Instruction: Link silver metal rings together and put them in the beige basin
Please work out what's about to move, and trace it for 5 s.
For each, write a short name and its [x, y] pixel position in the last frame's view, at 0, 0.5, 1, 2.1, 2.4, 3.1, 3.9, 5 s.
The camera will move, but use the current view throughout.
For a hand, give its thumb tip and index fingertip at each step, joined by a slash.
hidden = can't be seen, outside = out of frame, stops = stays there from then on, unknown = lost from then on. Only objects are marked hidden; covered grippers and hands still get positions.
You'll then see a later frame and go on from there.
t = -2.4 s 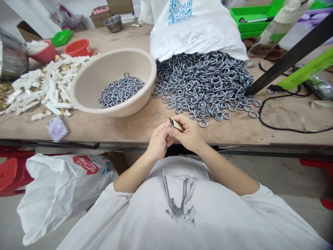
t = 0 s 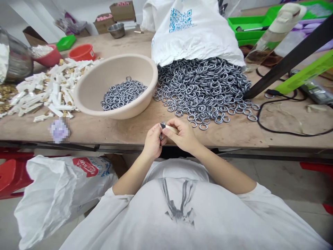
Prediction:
small knife with cream handle: [168, 127] [167, 128] [168, 127] [169, 128] [169, 128] [169, 128] [174, 124] [180, 124]
bunch of silver rings: [161, 134] [160, 135] [161, 134] [162, 134] [162, 134] [162, 134] [163, 132] [171, 137]
left hand: [166, 123]/[161, 134] [165, 124]/[162, 133] [166, 125]/[163, 133] [167, 125]/[163, 133] [167, 126]/[163, 133] [168, 125]/[164, 133] [168, 124]/[164, 133] [176, 128]/[178, 127]
right hand: [162, 129]/[165, 129] [162, 130]/[165, 130] [163, 130]/[166, 131] [163, 129]/[166, 131] [164, 129]/[166, 131] [164, 130]/[167, 131] [171, 125]/[170, 128] [171, 126]/[170, 130]

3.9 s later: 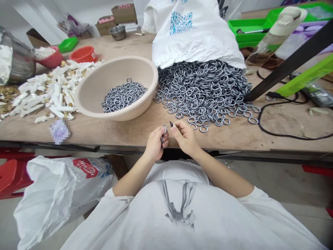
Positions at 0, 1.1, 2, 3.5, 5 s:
small knife with cream handle: [174, 126] [180, 127] [181, 128] [173, 128] [176, 129]
bunch of silver rings: [163, 134] [171, 139] [171, 139] [167, 136] [169, 137]
left hand: [168, 126]/[164, 135] [176, 130]/[178, 129] [176, 129]/[179, 129] [171, 126]/[167, 136] [174, 128]/[170, 135]

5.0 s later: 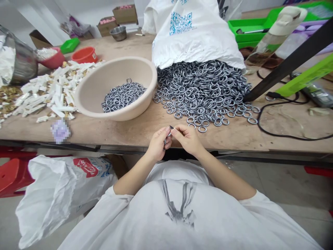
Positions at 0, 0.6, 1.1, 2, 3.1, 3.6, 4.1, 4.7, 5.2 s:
small knife with cream handle: [174, 129] [173, 129] [175, 130] [176, 134] [181, 124] [181, 123] [179, 122] [180, 121] [184, 120]
bunch of silver rings: [167, 137] [166, 137] [167, 138] [168, 135] [173, 129] [131, 73] hidden hidden hidden
left hand: [173, 128]/[169, 135] [172, 128]/[167, 136] [172, 127]/[168, 136] [171, 127]/[167, 137] [175, 127]/[172, 134] [133, 75]/[137, 83] [153, 104]/[146, 105] [151, 106]/[145, 107] [173, 129]/[173, 122]
right hand: [170, 130]/[170, 136] [169, 131]/[169, 137] [171, 131]/[172, 137] [169, 138]/[175, 142] [174, 123]/[180, 131] [175, 124]/[182, 130] [174, 123]/[180, 129] [174, 122]/[179, 127] [177, 119]/[177, 123]

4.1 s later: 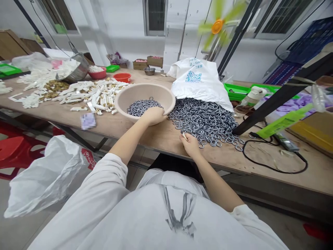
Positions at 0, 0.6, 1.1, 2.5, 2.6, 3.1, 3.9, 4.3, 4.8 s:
small knife with cream handle: [184, 136] [185, 136] [188, 135] [185, 138] [186, 137] [188, 140] [201, 140] [203, 143] [200, 143]
small flat purple object: [88, 121] [88, 121] [88, 121] [88, 121] [88, 121] [88, 117] [116, 117] stops
left hand: [168, 118]/[162, 118] [167, 119]/[161, 119] [178, 141]/[179, 136] [182, 150]/[183, 144] [176, 149]/[178, 145] [95, 121]/[84, 120] [141, 129]/[138, 127] [183, 125]/[179, 118] [174, 136]/[177, 131]
right hand: [181, 136]/[184, 142] [180, 135]/[183, 141] [183, 133]/[182, 138] [182, 137]/[184, 143] [182, 137]/[185, 144] [184, 139]/[187, 146] [195, 136]/[194, 143] [197, 139]/[194, 144] [194, 140]/[194, 146]

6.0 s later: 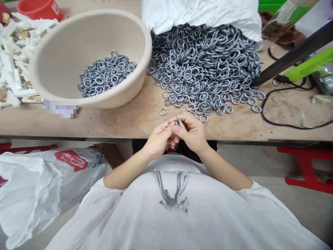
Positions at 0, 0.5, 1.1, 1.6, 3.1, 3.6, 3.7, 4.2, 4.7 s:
small knife with cream handle: [181, 124] [175, 129] [164, 113] [175, 116] [171, 102] [174, 115] [175, 120] [171, 127] [168, 102]
bunch of silver rings: [175, 124] [170, 124] [161, 128] hidden [163, 130] [166, 122] [167, 119] [167, 121] [160, 129]
single silver ring: [163, 111] [163, 111] [164, 116] [165, 120] hidden hidden hidden hidden hidden
left hand: [179, 121]/[177, 130] [173, 117]/[168, 130] [163, 124]/[165, 125] unknown
right hand: [174, 125]/[169, 123] [172, 134]/[179, 139] [165, 115]/[163, 112] [167, 116]/[170, 125] [171, 106]/[169, 101] [160, 115]/[165, 120] [164, 120]/[165, 119] [166, 132]/[177, 136] [167, 105]/[168, 101]

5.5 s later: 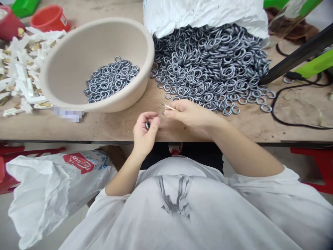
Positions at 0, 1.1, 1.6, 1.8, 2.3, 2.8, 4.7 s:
small knife with cream handle: [170, 108] [181, 115] [172, 105] [174, 109] [186, 116] [189, 120] hidden
bunch of silver rings: hidden [176, 134] [156, 132] [154, 132] [173, 138] [173, 130] [173, 135]
right hand: [162, 113]/[168, 120] [178, 117]/[182, 126] [176, 106]/[176, 106] [174, 110]/[177, 108] [182, 122]/[182, 134] [178, 124]/[182, 125] unknown

